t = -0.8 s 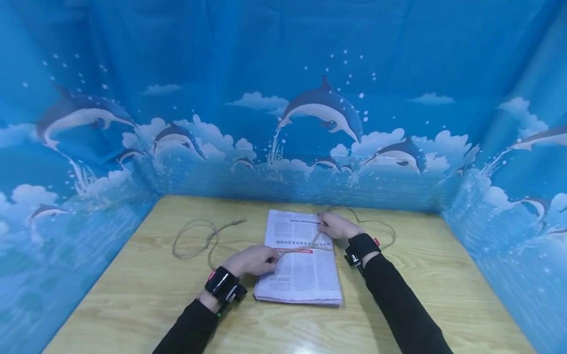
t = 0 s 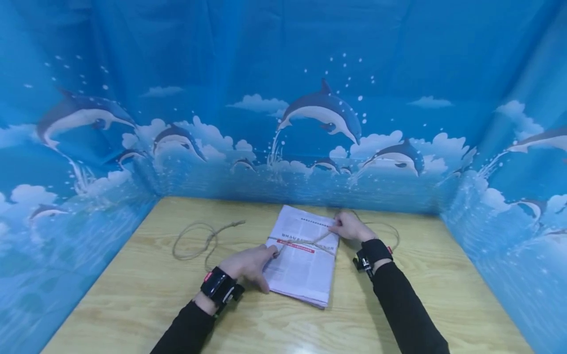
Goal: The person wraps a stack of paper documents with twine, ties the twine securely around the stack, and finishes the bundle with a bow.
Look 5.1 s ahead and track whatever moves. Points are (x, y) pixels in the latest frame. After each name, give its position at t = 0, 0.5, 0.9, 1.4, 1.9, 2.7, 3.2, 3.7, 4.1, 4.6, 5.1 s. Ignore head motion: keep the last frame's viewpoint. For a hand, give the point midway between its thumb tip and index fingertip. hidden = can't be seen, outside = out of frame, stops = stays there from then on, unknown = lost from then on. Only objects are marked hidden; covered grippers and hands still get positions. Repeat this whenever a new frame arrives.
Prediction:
left hand: (273, 275) (256, 251) (260, 240) (249, 248) (251, 247) (245, 247) (245, 247) (254, 242) (249, 248) stops
right hand: (333, 229) (342, 240) (341, 258) (336, 260) (342, 254) (344, 255) (345, 257) (345, 257) (345, 255) stops

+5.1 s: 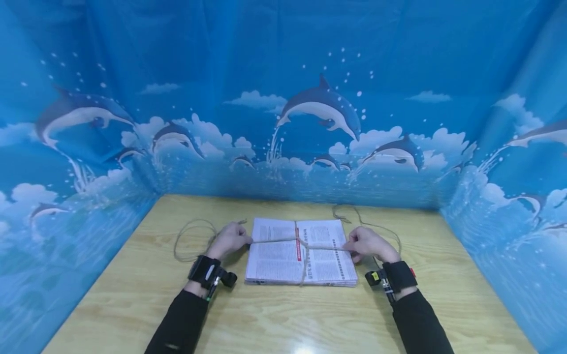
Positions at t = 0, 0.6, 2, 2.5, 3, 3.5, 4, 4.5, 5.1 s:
stack of newspapers: (301, 252) (301, 253) (299, 254) (300, 255) (300, 255) (299, 243) (299, 233) (304, 226) (302, 248)
length of twine: (303, 243) (305, 245) (305, 244) (305, 244) (304, 244) (309, 237) (310, 227) (302, 227) (300, 246)
left hand: (245, 243) (250, 244) (257, 238) (257, 240) (259, 240) (259, 225) (257, 215) (256, 229) (253, 245)
right hand: (348, 249) (348, 253) (347, 254) (347, 254) (346, 255) (344, 249) (346, 233) (348, 225) (353, 252)

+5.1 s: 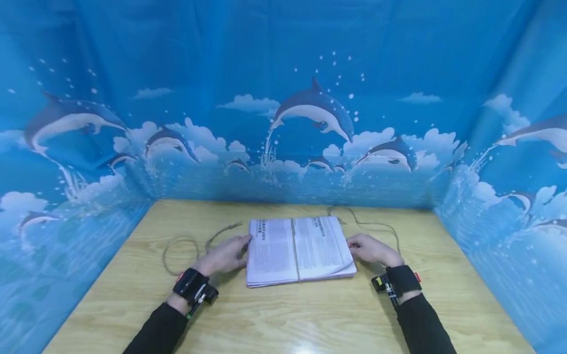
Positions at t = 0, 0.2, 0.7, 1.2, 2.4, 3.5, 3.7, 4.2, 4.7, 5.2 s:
length of twine: (296, 248) (295, 247) (296, 246) (296, 247) (296, 248) (296, 248) (296, 248) (295, 248) (295, 247) (288, 230)
left hand: (249, 248) (247, 249) (246, 236) (246, 241) (232, 245) (273, 198) (291, 191) (319, 174) (349, 155) (367, 189)
right hand: (349, 253) (342, 246) (344, 244) (344, 240) (360, 239) (390, 191) (399, 190) stops

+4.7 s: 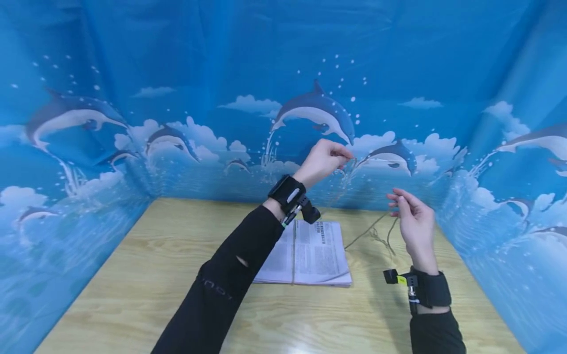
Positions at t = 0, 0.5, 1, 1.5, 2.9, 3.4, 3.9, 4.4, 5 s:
length of twine: (294, 248) (287, 231) (291, 233) (295, 235) stops
left hand: (349, 157) (367, 192) (356, 222) (376, 232) (303, 145) (251, 168) (234, 186) (219, 184) (214, 200)
right hand: (396, 191) (399, 191) (405, 191) (403, 190) (356, 216) (342, 228) (333, 235) (329, 234) (312, 230)

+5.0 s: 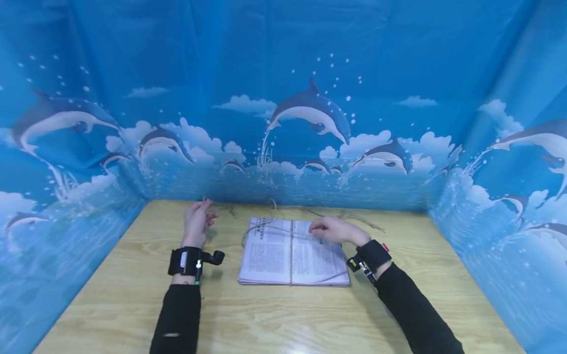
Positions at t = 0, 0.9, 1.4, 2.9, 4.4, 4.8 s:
length of twine: (292, 234) (289, 232) (292, 232) (293, 238) (305, 243) (306, 243)
left hand: (209, 201) (212, 199) (210, 196) (212, 206) (294, 244) (296, 242)
right hand: (309, 231) (280, 220) (307, 225) (339, 245) stops

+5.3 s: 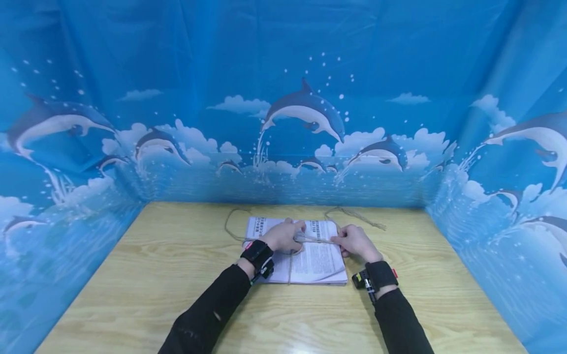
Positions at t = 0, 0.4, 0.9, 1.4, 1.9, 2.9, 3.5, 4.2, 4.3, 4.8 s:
length of twine: (304, 239) (305, 238) (305, 239) (302, 245) (303, 243) (306, 243) (306, 243) (313, 240) (314, 239) (320, 241)
left hand: (302, 240) (305, 244) (304, 245) (303, 247) (303, 247) (303, 247) (303, 247) (305, 244) (307, 242) (313, 245)
right hand: (335, 243) (336, 239) (337, 236) (304, 254) (313, 255) (344, 220) (347, 225) (365, 231) stops

